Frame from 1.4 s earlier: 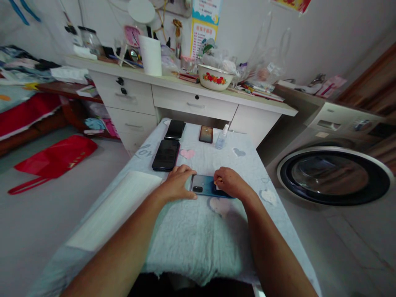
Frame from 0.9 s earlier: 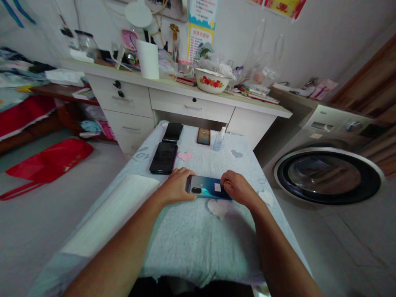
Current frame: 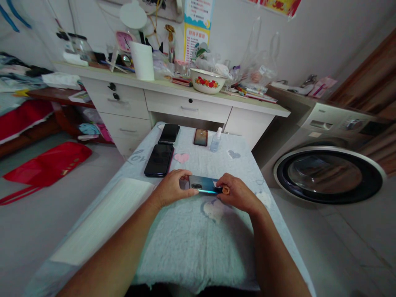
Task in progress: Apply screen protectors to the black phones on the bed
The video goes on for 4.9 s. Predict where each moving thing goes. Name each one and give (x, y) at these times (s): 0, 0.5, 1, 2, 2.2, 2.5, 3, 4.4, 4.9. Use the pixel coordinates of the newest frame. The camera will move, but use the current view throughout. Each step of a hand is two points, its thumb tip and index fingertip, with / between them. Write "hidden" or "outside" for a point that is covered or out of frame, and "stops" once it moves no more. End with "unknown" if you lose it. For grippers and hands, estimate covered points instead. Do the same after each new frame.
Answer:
blue-backed smartphone with black screen: (207, 185) (209, 182) (209, 188) (205, 192) (205, 193) (205, 194) (205, 195) (208, 188) (208, 188)
small orange cleaning cloth: (225, 190) (229, 187) (228, 185) (226, 181) (225, 182) (224, 185) (222, 187) (226, 180) (219, 180)
left hand: (197, 192)/(193, 177) (196, 185)/(196, 178) (194, 181)/(195, 179) (189, 179)/(190, 174) (188, 181)/(189, 178) (188, 183)/(187, 180) (191, 186)/(189, 178) (197, 199)/(193, 176) (196, 199)/(189, 180)
right hand: (221, 195)/(216, 188) (222, 187)/(218, 188) (222, 187)/(220, 188) (228, 190)/(221, 178) (226, 190)/(220, 180) (226, 191)/(219, 185) (219, 190)/(217, 190) (225, 179)/(223, 180) (218, 179)/(215, 181)

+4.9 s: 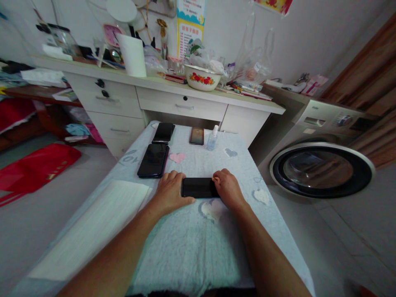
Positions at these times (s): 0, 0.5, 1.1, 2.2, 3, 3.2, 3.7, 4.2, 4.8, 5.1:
left hand: (193, 200)/(185, 180) (189, 199)/(186, 181) (189, 199)/(186, 180) (188, 198)/(186, 180) (186, 200)/(182, 181) stops
right hand: (215, 178)/(212, 180) (209, 181)/(205, 181) (217, 179)/(212, 180) (198, 179)/(195, 181) (196, 180)/(192, 181) (194, 180)/(190, 181) (186, 180)/(184, 182) (183, 186)/(180, 188) (188, 178)/(185, 178) (185, 180)/(182, 180)

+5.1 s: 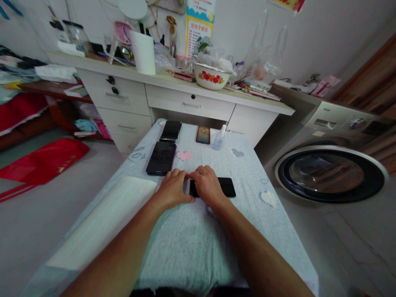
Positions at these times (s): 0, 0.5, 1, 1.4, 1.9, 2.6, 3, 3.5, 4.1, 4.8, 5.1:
right hand: (193, 178)/(190, 179) (200, 176)/(196, 178) (194, 178)/(190, 177) (201, 177)/(198, 178) (198, 177)/(195, 178) (210, 179)/(207, 181) (214, 179)/(210, 180) (225, 178)/(221, 180) (233, 178)/(229, 180) (230, 178)/(226, 180) (224, 179)/(221, 181)

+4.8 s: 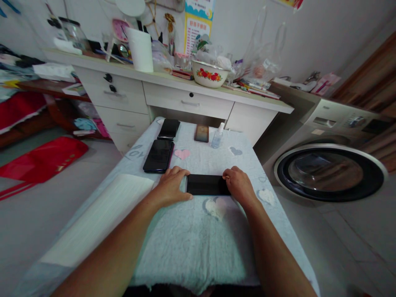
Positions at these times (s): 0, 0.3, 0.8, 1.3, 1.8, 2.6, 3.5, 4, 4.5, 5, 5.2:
small orange cleaning cloth: hidden hidden hidden hidden (235, 184) (233, 179) (230, 176) (234, 180) (238, 185) (236, 181) (233, 178)
right hand: (227, 176)/(224, 178) (222, 177)/(218, 178) (226, 176)/(222, 178) (231, 177)/(227, 179) (236, 186)/(231, 189) (233, 179)/(228, 180) (230, 175)/(226, 176) (233, 181)/(229, 182) (237, 191)/(233, 193) (233, 184)/(231, 185) (233, 179)/(229, 180)

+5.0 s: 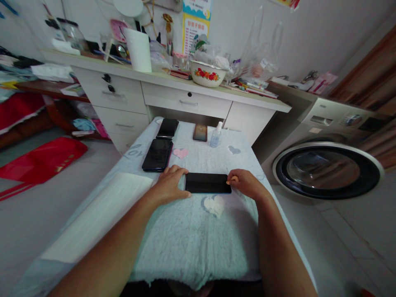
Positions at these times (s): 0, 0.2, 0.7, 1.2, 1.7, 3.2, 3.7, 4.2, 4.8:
small orange cleaning cloth: (233, 179) (231, 176) (224, 173) (221, 174) (226, 173) hidden hidden hidden hidden
right hand: (231, 182)/(229, 183) (230, 177)/(227, 179) (225, 173)/(221, 173) (221, 173)/(217, 174) (225, 172)/(223, 174) (229, 172)/(227, 174) (224, 172)/(221, 173) (218, 171)/(215, 173) (205, 171)/(203, 173)

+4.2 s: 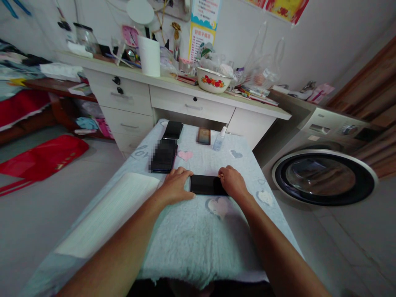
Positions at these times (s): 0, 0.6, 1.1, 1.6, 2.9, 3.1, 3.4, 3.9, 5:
right hand: (222, 174)/(219, 176) (210, 174)/(207, 175) (217, 174)/(215, 176) (228, 174)/(225, 177) (207, 175)/(203, 176) (203, 175)/(200, 177) (199, 176)/(195, 178) (204, 175)/(201, 177) (195, 175)/(189, 176)

